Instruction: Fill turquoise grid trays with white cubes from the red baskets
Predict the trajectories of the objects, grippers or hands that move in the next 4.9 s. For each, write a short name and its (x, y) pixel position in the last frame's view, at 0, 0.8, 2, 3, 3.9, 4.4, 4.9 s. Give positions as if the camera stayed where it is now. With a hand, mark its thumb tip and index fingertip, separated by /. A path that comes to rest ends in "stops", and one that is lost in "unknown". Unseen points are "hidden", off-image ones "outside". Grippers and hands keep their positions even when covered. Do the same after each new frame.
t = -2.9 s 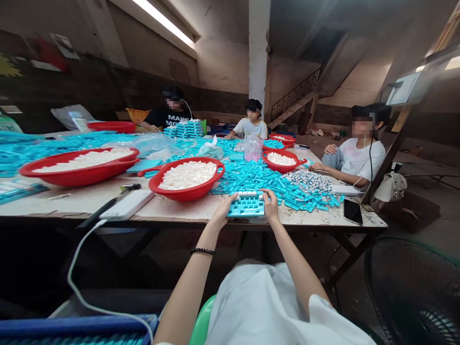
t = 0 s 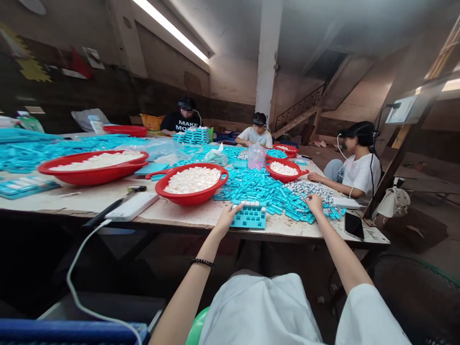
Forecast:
right hand: (307, 199)/(307, 198) (304, 199)/(304, 198) (246, 211)/(242, 209) (245, 210)/(241, 208) (250, 207)/(242, 203) (203, 188)/(201, 188) (198, 185)/(198, 184)

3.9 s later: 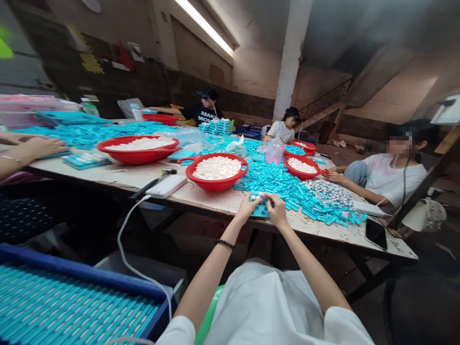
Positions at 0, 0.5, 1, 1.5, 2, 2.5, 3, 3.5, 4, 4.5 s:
right hand: (269, 198)/(262, 194) (227, 175)/(225, 175) (223, 172)/(223, 171) (271, 191)/(271, 188) (267, 199)/(267, 192) (266, 201)/(264, 197) (266, 201)/(263, 200) (266, 202)/(263, 198) stops

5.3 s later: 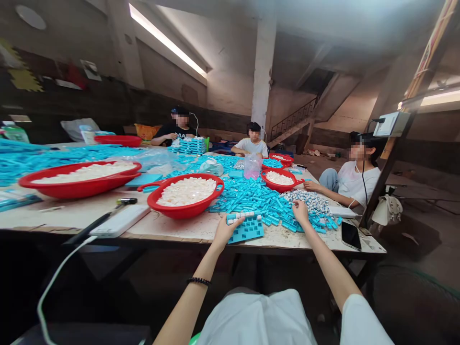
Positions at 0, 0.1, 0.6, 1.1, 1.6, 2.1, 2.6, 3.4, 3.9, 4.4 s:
right hand: (293, 205)/(291, 203) (295, 205)/(294, 203) (291, 202)/(292, 203) (292, 201)/(292, 203) (290, 203)/(290, 205) (285, 198)/(285, 197) (257, 213)/(258, 211) (250, 224)/(246, 223) (249, 222)/(245, 221) (248, 221)/(243, 219)

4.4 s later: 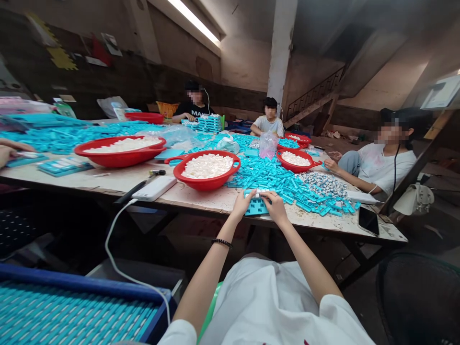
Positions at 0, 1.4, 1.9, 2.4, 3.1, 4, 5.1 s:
left hand: (256, 189)/(254, 192) (257, 190)/(255, 192) (262, 195)/(255, 191) (257, 196)/(254, 192) (258, 199)/(253, 191) (260, 192)/(256, 191) (262, 196)/(255, 192)
right hand: (262, 197)/(258, 195) (263, 196)/(259, 197) (264, 192)/(259, 190) (216, 173)/(211, 172) (226, 164)/(224, 163) (263, 194)/(261, 193) (262, 197)/(259, 195)

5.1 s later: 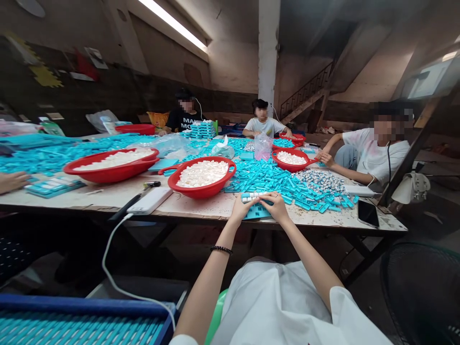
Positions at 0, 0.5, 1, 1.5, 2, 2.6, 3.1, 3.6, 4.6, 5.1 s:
right hand: (259, 200)/(257, 198) (256, 198)/(266, 180) (257, 197)/(264, 189) (256, 196)/(265, 190) (257, 197)/(265, 191) (261, 195)/(264, 190) (259, 198)/(264, 191) (324, 158)/(331, 157) (258, 199)/(266, 191) (258, 198)/(268, 191)

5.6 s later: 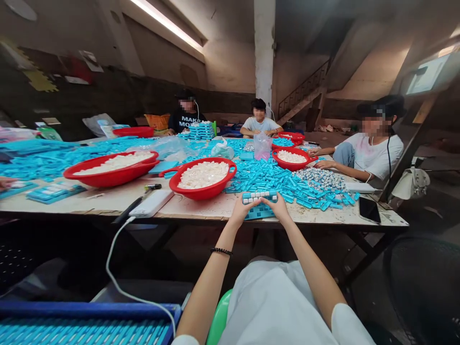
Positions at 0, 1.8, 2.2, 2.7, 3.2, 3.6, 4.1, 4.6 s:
left hand: (261, 200)/(254, 195) (261, 200)/(254, 194) (261, 200)/(255, 196) (260, 200)/(254, 195) (261, 197)/(255, 193) (261, 197)/(255, 191) (260, 197)/(252, 193) (260, 197)/(246, 186)

